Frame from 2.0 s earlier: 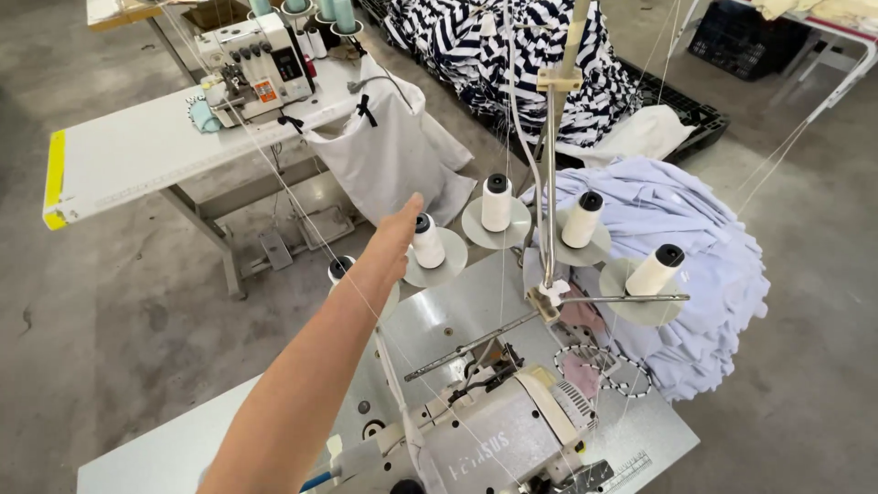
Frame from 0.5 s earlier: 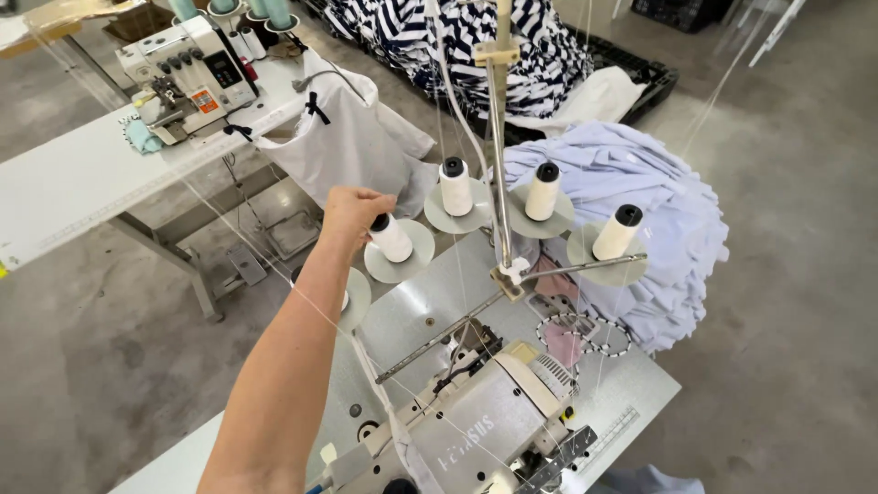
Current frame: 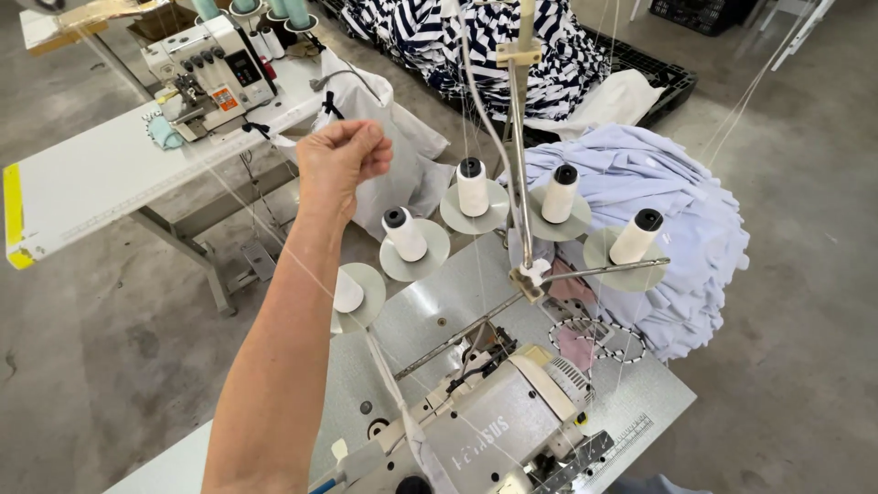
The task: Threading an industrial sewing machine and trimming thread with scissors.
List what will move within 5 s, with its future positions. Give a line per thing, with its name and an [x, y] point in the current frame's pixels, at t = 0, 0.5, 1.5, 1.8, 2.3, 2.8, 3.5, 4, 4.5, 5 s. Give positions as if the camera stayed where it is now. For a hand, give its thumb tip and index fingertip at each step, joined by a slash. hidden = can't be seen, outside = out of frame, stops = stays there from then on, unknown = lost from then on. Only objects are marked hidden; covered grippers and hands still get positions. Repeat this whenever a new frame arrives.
white sewing thread: [386, 158] [369, 151] [356, 283] [603, 295] [402, 298] [440, 443] [480, 292] [393, 235] [340, 158] outside
left hand: [378, 126]/[376, 126] [349, 128]/[367, 114] [441, 334]/[455, 309] [408, 293]/[427, 291] [375, 305]/[412, 327] outside [411, 435]/[342, 447] [383, 279]/[383, 239] [313, 125]/[325, 218] [240, 14]/[282, 11]

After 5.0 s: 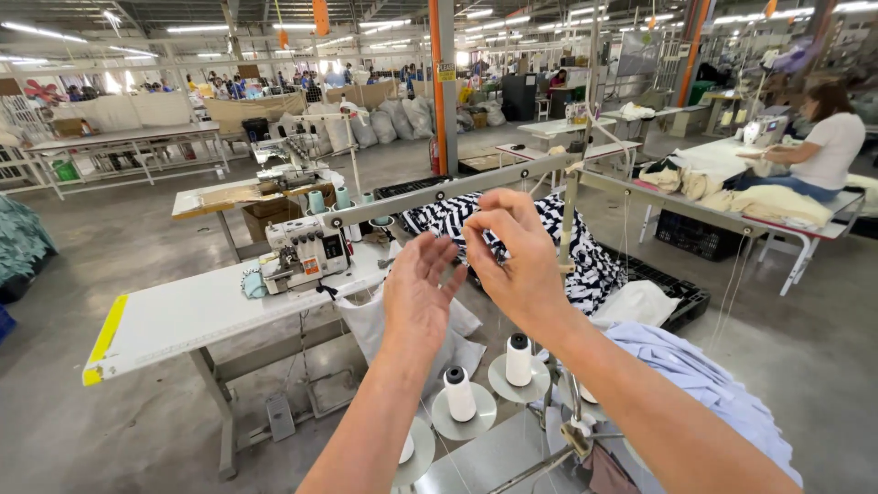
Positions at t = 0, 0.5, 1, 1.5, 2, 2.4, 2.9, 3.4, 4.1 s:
white sewing thread: [465, 231] [450, 213] [452, 202] [452, 200] [451, 199] [451, 200] [451, 198] [452, 207] [480, 342]
left hand: [413, 238]/[432, 238] [423, 213]/[435, 209] [427, 203]/[438, 201] [437, 197]/[443, 197] [441, 196]/[445, 195] [431, 192]/[443, 194] [440, 197]/[446, 195] [447, 204]/[442, 205] [448, 307]/[448, 307]
right hand: [472, 231]/[472, 228] [456, 213]/[458, 212] [457, 205]/[458, 204] [455, 203]/[457, 204] [456, 204]/[456, 203] [457, 204]/[459, 203] [458, 202]/[457, 203] [454, 205]/[454, 205] [518, 347]/[504, 346]

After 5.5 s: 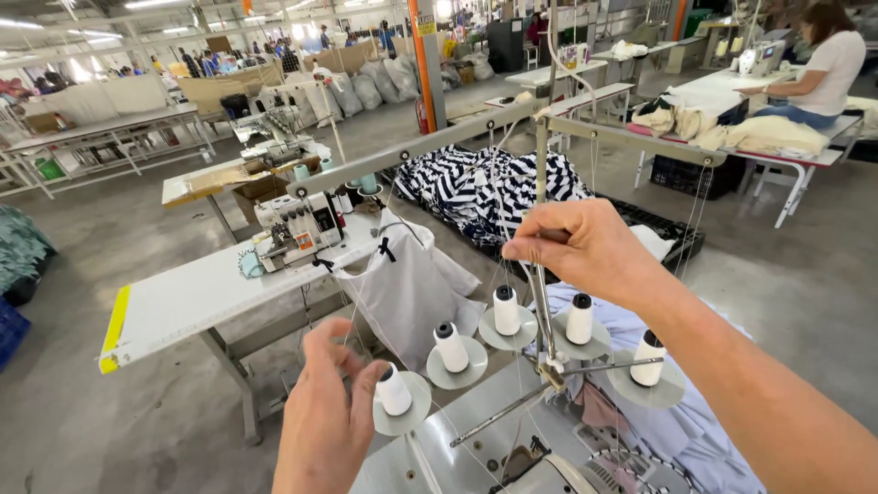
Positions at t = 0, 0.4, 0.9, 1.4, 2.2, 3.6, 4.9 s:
white sewing thread: [503, 255] [484, 342] [444, 300] [465, 214] [458, 263] [465, 278] [439, 228]
left hand: [375, 368]/[348, 334] [409, 357]/[421, 358] [406, 326]/[418, 327] [394, 231]/[405, 249] [450, 280]/[454, 259] [457, 262]/[460, 262] [430, 246]/[432, 225]
right hand: [504, 257]/[519, 264] [492, 349]/[494, 349] [476, 299]/[455, 295] [537, 212]/[523, 205] [457, 252]/[461, 266] [470, 204]/[443, 260] [436, 233]/[436, 231]

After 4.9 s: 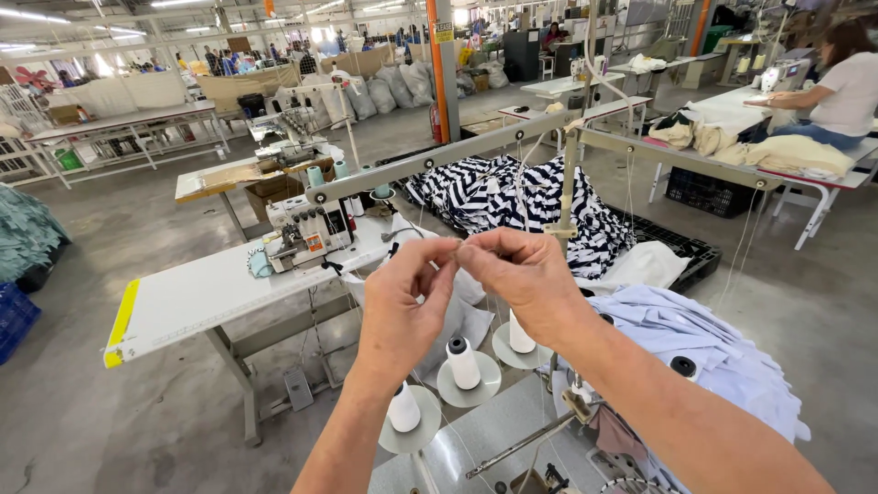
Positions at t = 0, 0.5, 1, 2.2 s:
white sewing thread: [460, 246] [458, 261] [453, 273] [463, 265]
left hand: [449, 264]/[453, 242] [463, 272]/[460, 258] [447, 262]/[448, 263] [437, 275]/[441, 279]
right hand: [456, 251]/[456, 248] [462, 264]/[463, 263] [457, 283]/[452, 282] [490, 242]/[488, 250]

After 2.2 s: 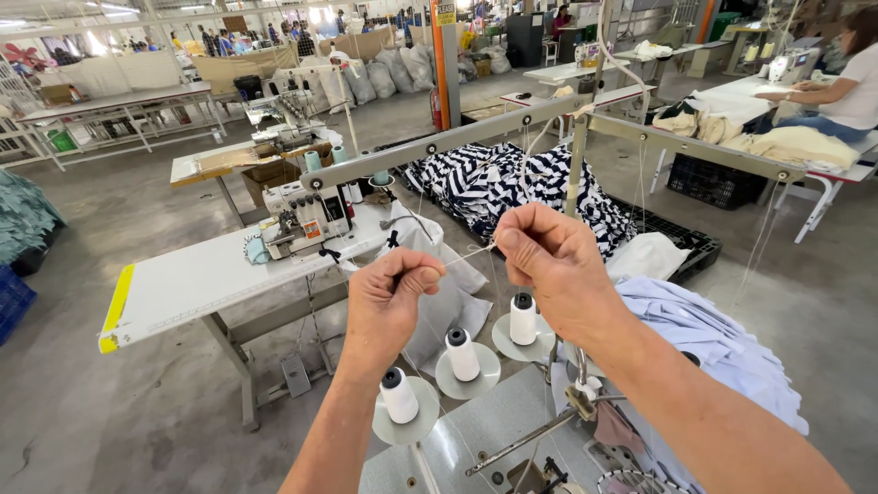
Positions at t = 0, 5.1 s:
left hand: [439, 265]/[443, 269] [473, 234]/[479, 233]
right hand: [496, 232]/[493, 240] [861, 398]/[774, 440]

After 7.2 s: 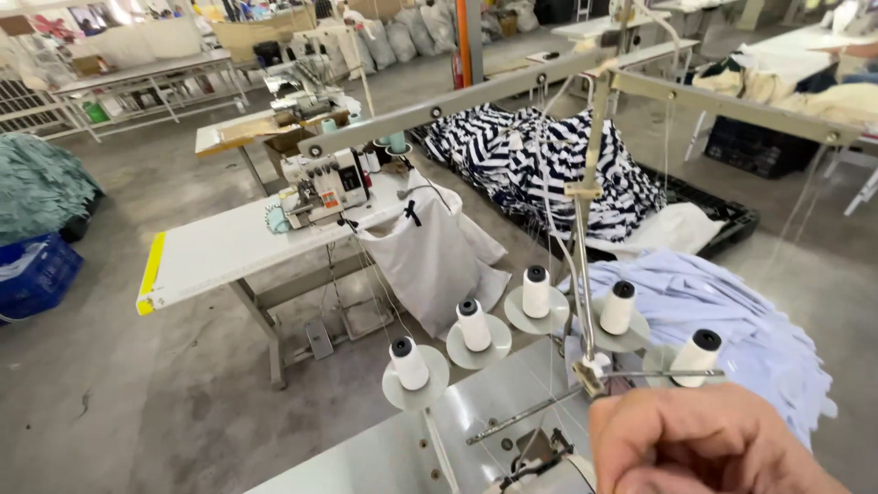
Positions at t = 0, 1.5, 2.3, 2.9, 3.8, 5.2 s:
white sewing thread: [590, 405] [466, 215] [443, 118] [445, 113] [444, 111] [445, 120]
left hand: [478, 451]/[474, 473] [458, 188]/[467, 236] [416, 126]/[431, 124] [421, 118]/[435, 116] [420, 113]/[432, 111] [421, 119]/[421, 120]
right hand: [606, 481]/outside [475, 218]/[464, 212] [452, 116]/[448, 114] [445, 112]/[443, 114] [443, 113]/[442, 115] [447, 121]/[446, 118]

